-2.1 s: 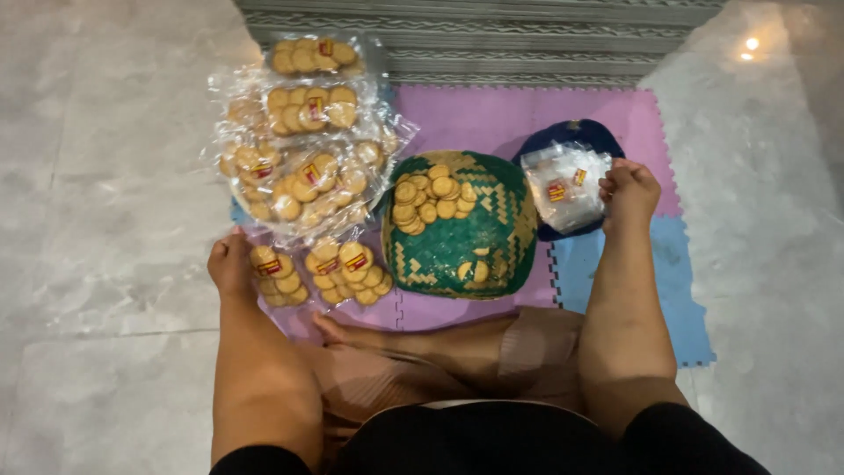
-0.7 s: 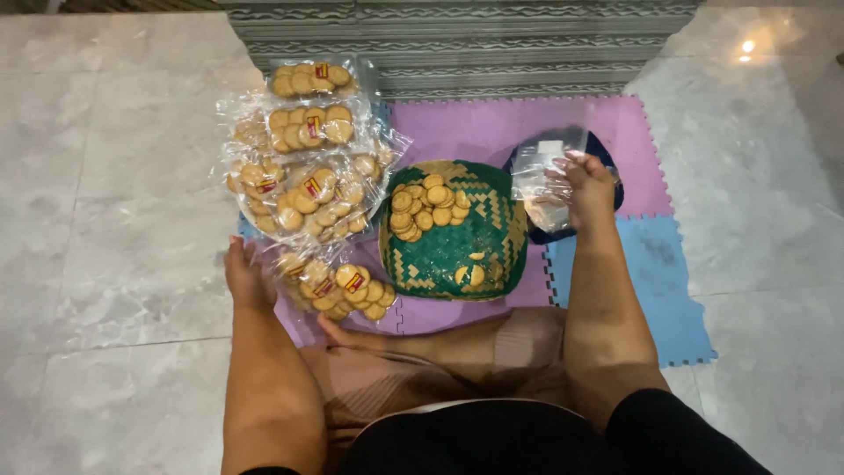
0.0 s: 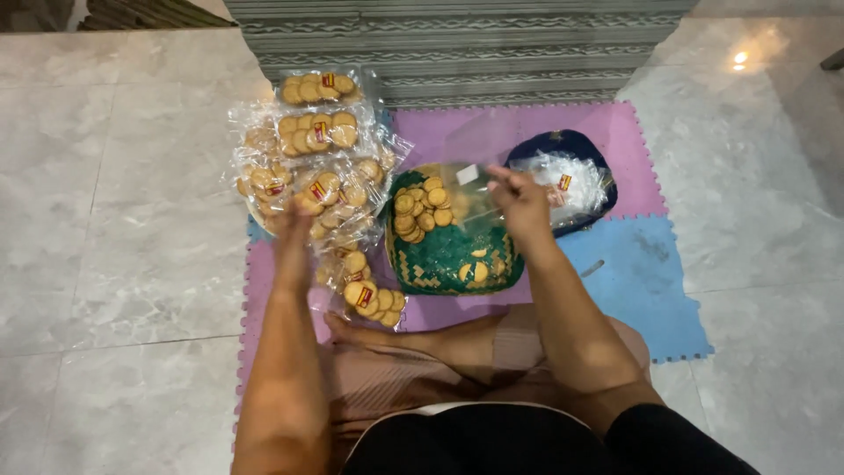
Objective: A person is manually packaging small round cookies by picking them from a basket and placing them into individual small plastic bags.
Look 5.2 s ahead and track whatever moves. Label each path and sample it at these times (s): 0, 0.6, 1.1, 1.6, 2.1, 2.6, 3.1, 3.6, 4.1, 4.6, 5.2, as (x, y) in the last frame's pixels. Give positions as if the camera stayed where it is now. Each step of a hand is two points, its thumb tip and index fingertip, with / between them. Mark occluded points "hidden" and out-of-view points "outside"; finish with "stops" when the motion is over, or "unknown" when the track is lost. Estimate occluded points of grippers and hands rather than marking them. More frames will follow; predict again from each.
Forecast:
clear plastic bag with red label: (472, 169) (413, 217) (392, 298) (401, 292) (408, 294) (422, 286) (356, 240) (362, 237) (375, 249) (411, 273) (421, 283)
small round cookie: hidden hidden hidden hidden hidden hidden hidden hidden (439, 213) (440, 228) (430, 261)
left hand: (307, 210)/(290, 203) (329, 226)/(386, 210) (355, 215)/(436, 216) (391, 234)/(426, 215) (414, 257)/(428, 215) (428, 267)/(438, 252) (317, 209)/(353, 201) (317, 203)/(372, 199) (338, 212)/(389, 216) (391, 229)/(434, 247) (431, 291)/(419, 280)
right hand: (490, 186)/(490, 168) (431, 235)/(425, 245) (429, 289)/(429, 292) (430, 257)/(420, 223) (424, 284)/(425, 270) (452, 277)/(452, 269) (443, 200)/(444, 192) (409, 214)/(413, 195) (443, 214)/(451, 203) (449, 232)/(451, 224) (454, 267)/(436, 249)

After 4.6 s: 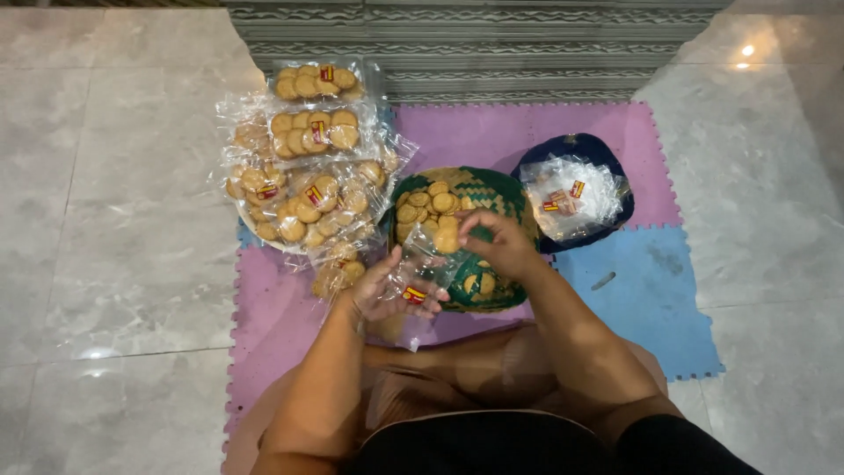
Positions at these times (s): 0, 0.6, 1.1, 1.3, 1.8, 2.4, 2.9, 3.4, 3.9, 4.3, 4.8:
clear plastic bag with red label: (415, 288) (426, 296) (423, 263) (381, 250) (388, 243) (392, 247) (409, 269) (418, 275) (416, 280) (416, 282) (421, 287)
small round cookie: (447, 240) (435, 274) (418, 252) (372, 232) (374, 222) (384, 227) (402, 247) (413, 258) stops
small round cookie: hidden hidden hidden hidden hidden hidden (462, 189) (446, 226) (444, 238) (439, 256) (441, 253)
left hand: (394, 241)/(440, 259) (436, 304)/(423, 293) (429, 271)/(425, 263) (383, 248)/(381, 242) (382, 238)/(383, 234) (386, 242)/(388, 243) (403, 262)/(402, 254) (413, 274)/(413, 264) (413, 276)/(412, 268) (414, 278)/(416, 261) (418, 284)/(417, 260)
right hand: (457, 244)/(458, 236) (461, 281)/(442, 261) (448, 233)/(446, 207) (478, 199)/(480, 189) (436, 210)/(437, 187) (441, 206)/(444, 203) (467, 194)/(479, 174) (455, 225)/(449, 205) (451, 236)/(448, 217) (445, 253)/(434, 241) (443, 253)/(443, 234)

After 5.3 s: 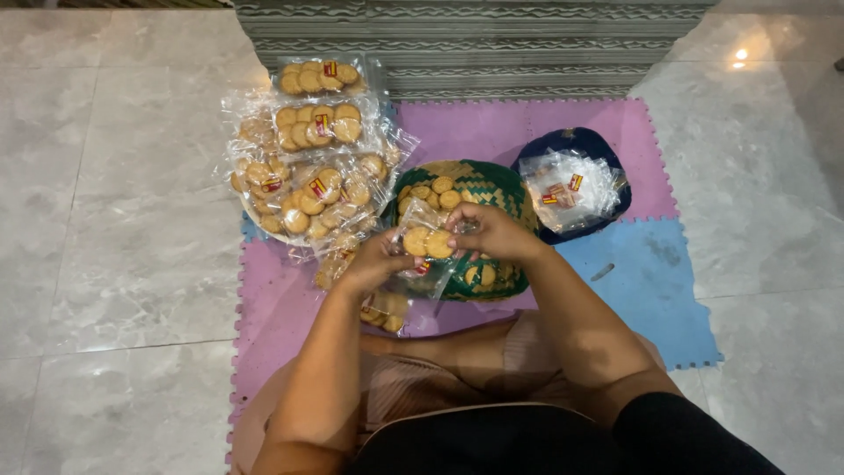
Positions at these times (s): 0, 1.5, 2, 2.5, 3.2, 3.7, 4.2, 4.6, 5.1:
clear plastic bag with red label: (422, 264) (425, 290) (431, 279) (440, 266) (427, 218) (410, 195) (392, 184) (393, 188) (396, 192)
small round cookie: (417, 241) (415, 289) (418, 284) (422, 295) (386, 229) (363, 209) (348, 206) stops
small round cookie: (440, 244) (439, 292) (439, 288) (444, 299) (399, 249) (381, 227) (368, 222) stops
left hand: (416, 267)/(413, 240) (438, 275)/(442, 252) (437, 278)/(439, 272) (441, 292)/(444, 285) (388, 225)/(396, 229) (374, 207)/(374, 201) (357, 209)/(359, 201) stops
right hand: (451, 244)/(449, 225) (451, 271)/(440, 270) (436, 247)/(445, 246) (448, 233)/(454, 230) (459, 197)/(459, 205) (478, 160)/(465, 154) (438, 214)/(440, 198) (443, 218)/(442, 213) (456, 194)/(460, 183)

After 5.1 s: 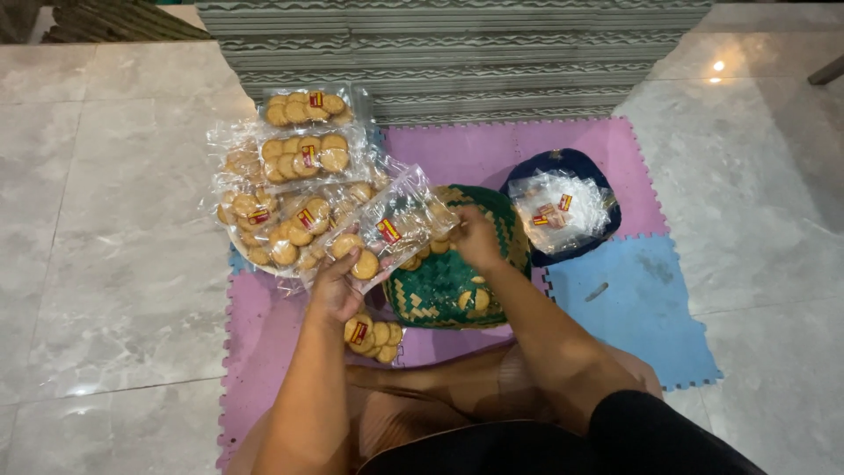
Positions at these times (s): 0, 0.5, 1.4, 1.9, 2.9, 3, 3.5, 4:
clear plastic bag with red label: (390, 230) (395, 237) (397, 244) (400, 255) (412, 255) stops
small round cookie: (347, 247) (347, 252) (349, 254) (357, 259) (369, 258) stops
small round cookie: (364, 264) (363, 271) (363, 274) (369, 279) (380, 280) stops
small round cookie: hidden (462, 197) (461, 219) (432, 252) (400, 260) stops
left hand: (354, 248)/(355, 242) (356, 253)/(355, 240) (357, 260)/(358, 239) (365, 261)/(363, 252) (372, 255)/(380, 256) (372, 252)/(385, 253) (356, 245)/(381, 249) (368, 251)/(385, 247)
right hand: (451, 225)/(454, 215) (465, 202)/(477, 182) (467, 218)/(458, 198) (436, 256)/(429, 227) (417, 271)/(422, 257) (417, 270)/(420, 255) (416, 264)/(421, 257) (419, 268)/(417, 248)

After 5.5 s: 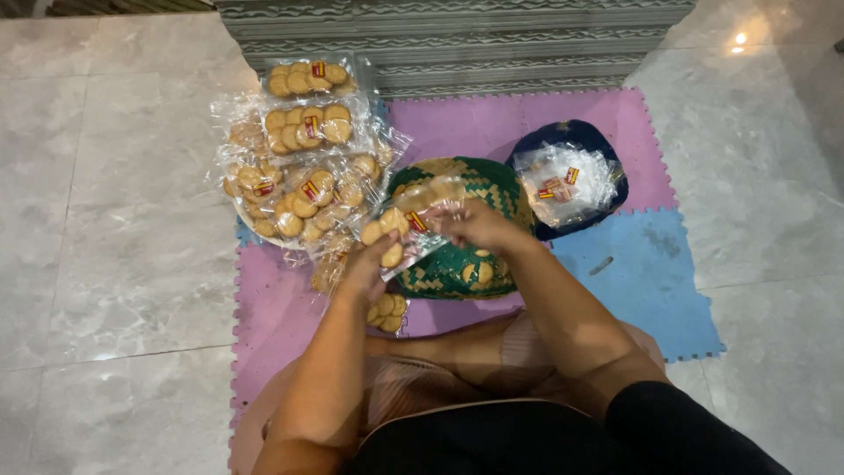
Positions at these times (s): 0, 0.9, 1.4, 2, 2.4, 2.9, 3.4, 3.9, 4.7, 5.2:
clear plastic bag with red label: (414, 224) (356, 187) (367, 190) (391, 205) (405, 220) (407, 222) (409, 226) (415, 235) stops
small round cookie: (373, 234) (322, 220) (329, 218) (346, 222) (358, 230) (360, 231) (361, 232) (372, 235) stops
small round cookie: (390, 253) (346, 231) (354, 232) (365, 240) (374, 251) (376, 252) (377, 253) (385, 259) (390, 262) (391, 262)
small round cookie: (393, 223) (336, 200) (345, 202) (366, 210) (380, 221) (383, 222) (385, 223) (395, 230) stops
small round cookie: hidden hidden (406, 225) (479, 186) (474, 189) (475, 193) (464, 206) (443, 234) (429, 240) (424, 244)
left hand: (395, 232)/(389, 230) (333, 212)/(339, 214) (340, 215)/(348, 211) (360, 225)/(358, 218) (376, 238)/(376, 228) (379, 239)/(380, 229) (380, 240)/(379, 230) (389, 244)/(391, 236) (397, 245)/(392, 233) (399, 245)/(394, 235)
right hand: (436, 232)/(431, 217) (398, 240)/(400, 227) (414, 233)/(415, 230) (481, 196)/(488, 169) (481, 192)/(488, 173) (482, 193)/(493, 178) (468, 205)/(475, 190) (449, 250)/(441, 218) (445, 248)/(437, 222) (446, 247)/(438, 230)

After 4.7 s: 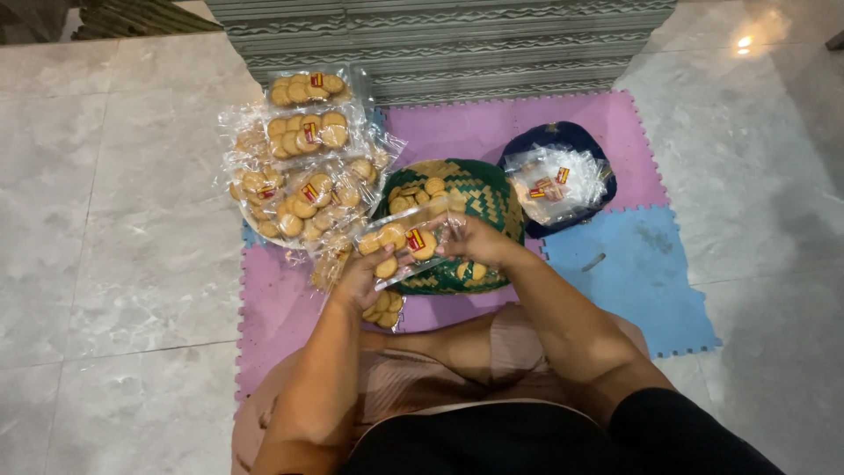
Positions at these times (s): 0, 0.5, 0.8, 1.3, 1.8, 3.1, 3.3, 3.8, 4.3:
clear plastic bag with red label: (411, 241) (413, 243) (415, 242) (413, 242) (412, 245) (430, 282) (402, 244) (349, 211) (379, 222)
small round cookie: (369, 244) (371, 244) (373, 243) (370, 243) (372, 243) (407, 311) (384, 284) (350, 254) (371, 261)
small round cookie: (385, 267) (386, 266) (388, 267) (385, 268) (384, 269) (428, 317) (407, 287) (372, 246) (392, 256)
small round cookie: (392, 236) (394, 236) (395, 235) (393, 235) (394, 238) (416, 289) (386, 259) (342, 230) (367, 238)
small round cookie: (422, 244) (417, 248) (414, 250) (406, 254) (405, 257) (437, 296) (408, 261) (364, 223) (388, 233)
left hand: (391, 250)/(387, 239) (393, 249)/(389, 240) (396, 253)/(389, 242) (389, 249)/(384, 241) (382, 258)/(376, 248) (423, 294)/(427, 281) (392, 266)/(390, 255) (351, 238)/(341, 214) (381, 243)/(375, 222)
right hand: (438, 252)/(429, 227) (438, 251)/(430, 234) (438, 244)/(430, 235) (436, 249)/(426, 236) (449, 266)/(428, 253) (460, 268)/(449, 258) (464, 211)/(460, 193) (446, 207)/(440, 192) (438, 220)/(438, 212)

